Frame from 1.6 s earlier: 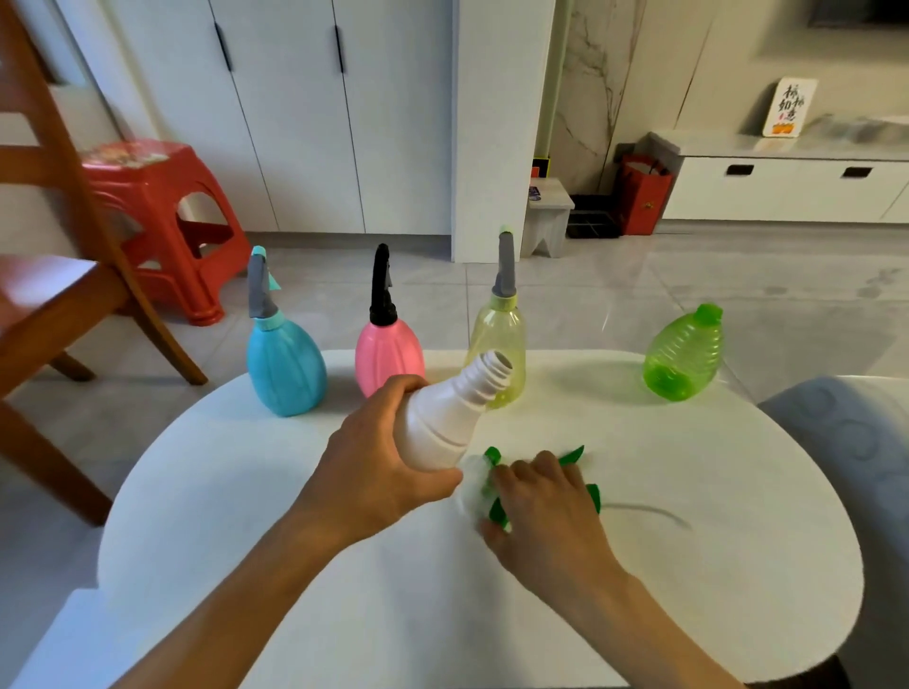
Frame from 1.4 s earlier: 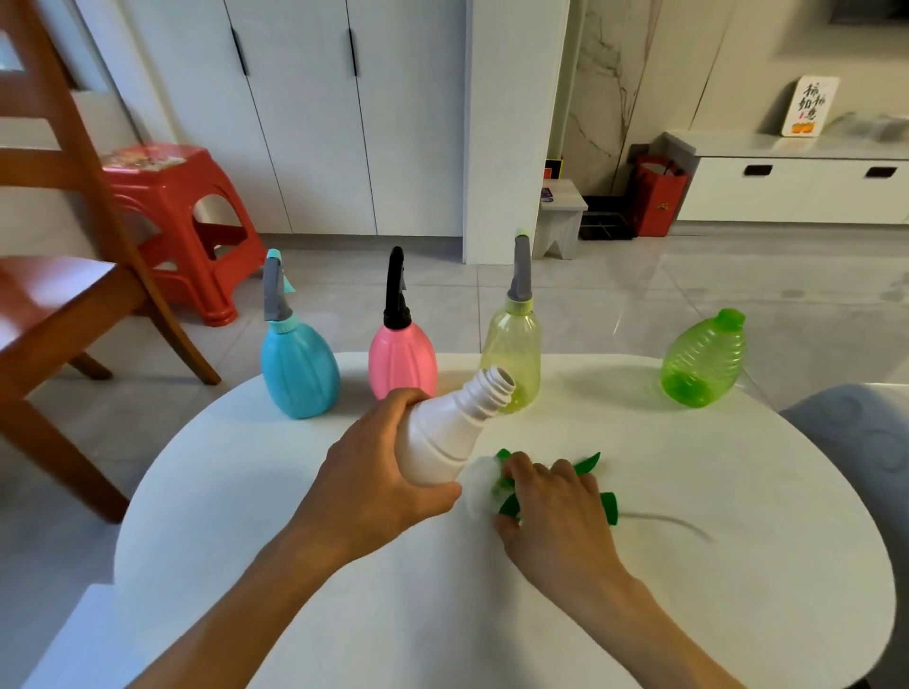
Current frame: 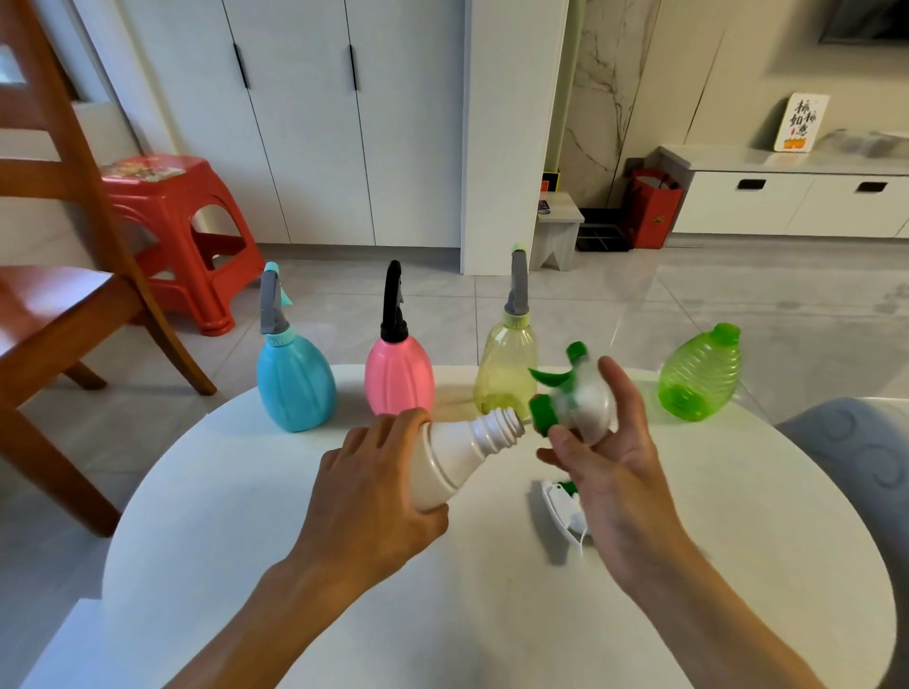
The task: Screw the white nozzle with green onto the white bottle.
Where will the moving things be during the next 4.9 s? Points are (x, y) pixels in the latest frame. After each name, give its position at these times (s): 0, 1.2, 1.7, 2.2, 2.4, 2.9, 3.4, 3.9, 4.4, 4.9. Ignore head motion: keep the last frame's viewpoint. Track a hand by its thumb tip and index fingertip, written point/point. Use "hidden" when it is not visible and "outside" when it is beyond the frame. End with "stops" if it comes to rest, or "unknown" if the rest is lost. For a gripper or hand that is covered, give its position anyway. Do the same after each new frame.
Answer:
white plastic bottle: (433, 462) (431, 471) (438, 467) (438, 465) (439, 463) (443, 468) (446, 473) (454, 481) (458, 486) (491, 565)
rounded translucent white and green nozzle: (581, 399) (571, 425) (577, 420) (573, 420) (558, 430) (576, 460) (581, 473) (591, 497) (605, 533) (563, 389)
left hand: (454, 512)/(429, 424) (442, 533)/(430, 433) (443, 532)/(429, 433) (448, 528)/(432, 430) (452, 524)/(439, 427) (441, 527)/(444, 432) (442, 530)/(450, 434) (447, 538)/(456, 440) (468, 534)/(467, 440) (538, 575)/(534, 520)
right hand: (541, 440)/(579, 363) (527, 446)/(541, 401) (522, 433)/(558, 380) (524, 425)/(572, 368) (528, 474)/(525, 384) (540, 480)/(529, 405) (538, 498)/(536, 432) (535, 515)/(532, 448) (548, 518)/(542, 471) (551, 446)/(505, 409)

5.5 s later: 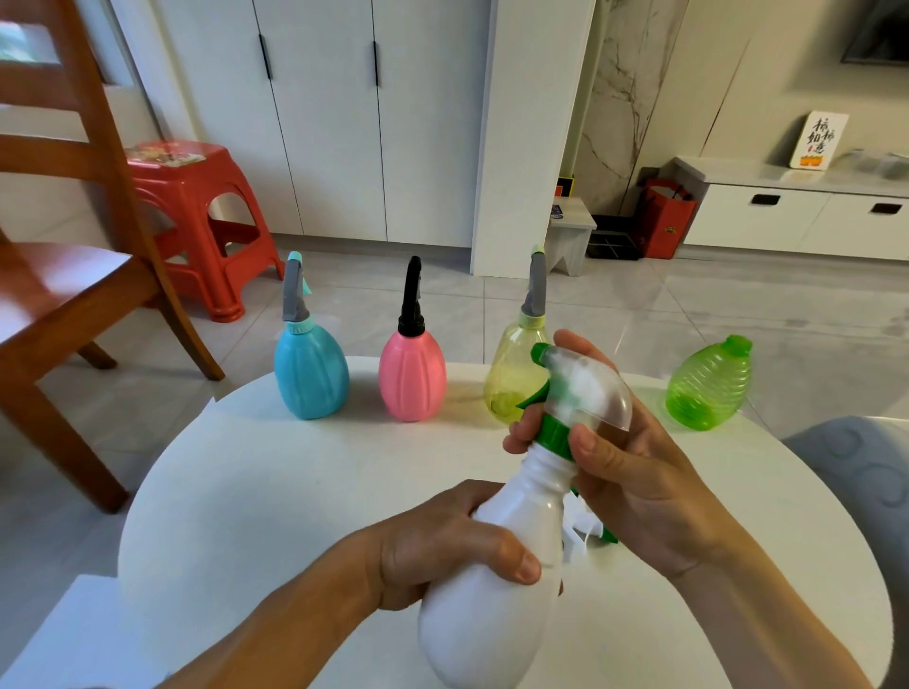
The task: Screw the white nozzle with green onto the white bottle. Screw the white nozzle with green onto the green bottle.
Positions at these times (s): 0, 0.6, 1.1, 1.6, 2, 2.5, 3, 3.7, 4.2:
white plastic bottle: (500, 572) (527, 556) (583, 441) (624, 381) stops
ribbed green bottle: (707, 385) (707, 385) (707, 385) (707, 385) (707, 385) (707, 385) (707, 385) (609, 472) (495, 471)
rounded translucent white and green nozzle: (579, 393) (600, 386) (672, 301) (651, 287) (665, 293) stops
left hand: (531, 577)/(560, 552) (566, 565)/(559, 523) (564, 474)/(534, 418) (540, 467)/(527, 434) (542, 475)/(531, 442) (549, 484)/(540, 451) (550, 484)/(542, 449) (615, 549)/(570, 415) (532, 532)/(507, 432)
right hand: (563, 431)/(550, 343) (567, 425)/(565, 344) (619, 367)/(609, 348) (621, 340)/(630, 331) (616, 358)/(640, 336) (611, 364)/(650, 333) (716, 358)/(731, 322) (644, 415)/(666, 399) (608, 536)/(582, 498)

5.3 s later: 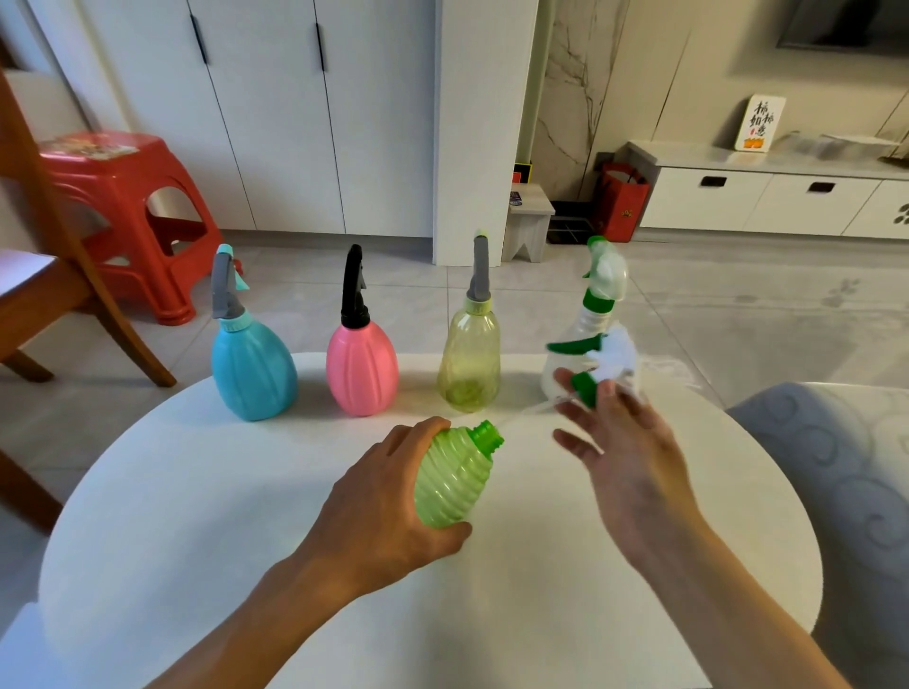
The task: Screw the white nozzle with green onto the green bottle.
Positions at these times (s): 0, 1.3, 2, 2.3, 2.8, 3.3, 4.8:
white nozzle with long green trigger: (608, 364) (536, 441) (540, 463) (549, 478) (552, 487) (551, 485) (561, 495)
left hand: (478, 533)/(454, 419) (461, 531)/(462, 421) (439, 531)/(458, 425) (440, 537)/(461, 429) (443, 544)/(466, 433) (442, 543)/(467, 435) (457, 535)/(474, 426)
right hand: (594, 390)/(575, 372) (505, 438)/(500, 427) (495, 462)/(498, 415) (491, 461)/(499, 423) (497, 458)/(497, 429) (492, 457)/(500, 431) (502, 457)/(518, 426)

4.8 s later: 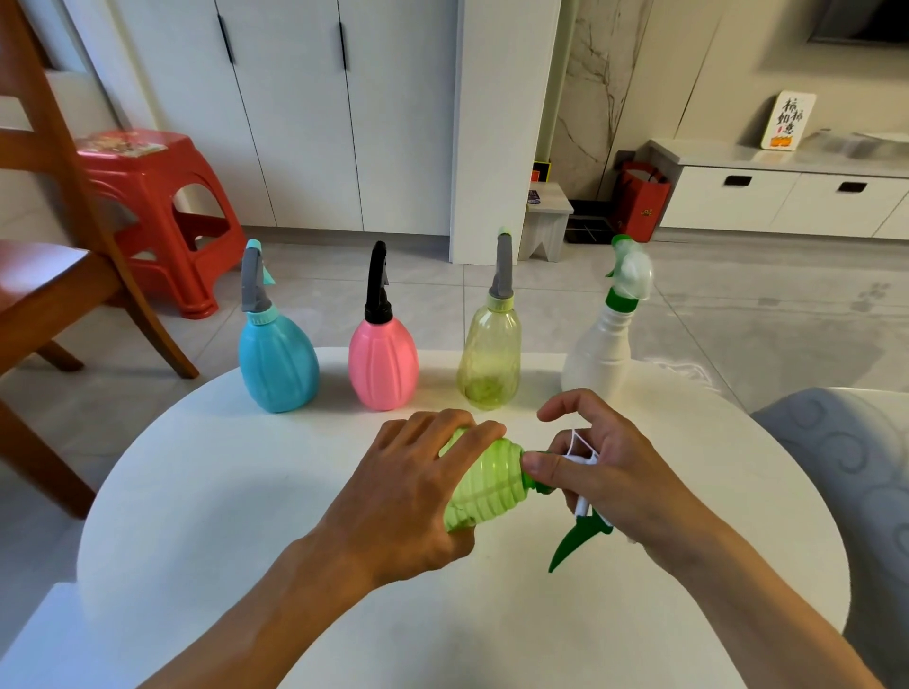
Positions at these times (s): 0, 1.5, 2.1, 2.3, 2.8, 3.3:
ribbed green bottle: (480, 482) (512, 540) (517, 496) (521, 495) (518, 486) (712, 374)
white nozzle with long green trigger: (584, 493) (590, 355) (592, 345) (592, 342) (577, 337) (768, 273)
left hand: (478, 530)/(497, 423) (514, 487)/(590, 505) (534, 500)/(550, 442) (544, 502)/(546, 447) (546, 492)/(543, 423) (505, 439)/(499, 419)
right hand: (525, 454)/(541, 423) (588, 406)/(539, 390) (586, 389)/(546, 382) (579, 385)/(541, 381) (546, 414)/(525, 393) (717, 332)/(727, 317)

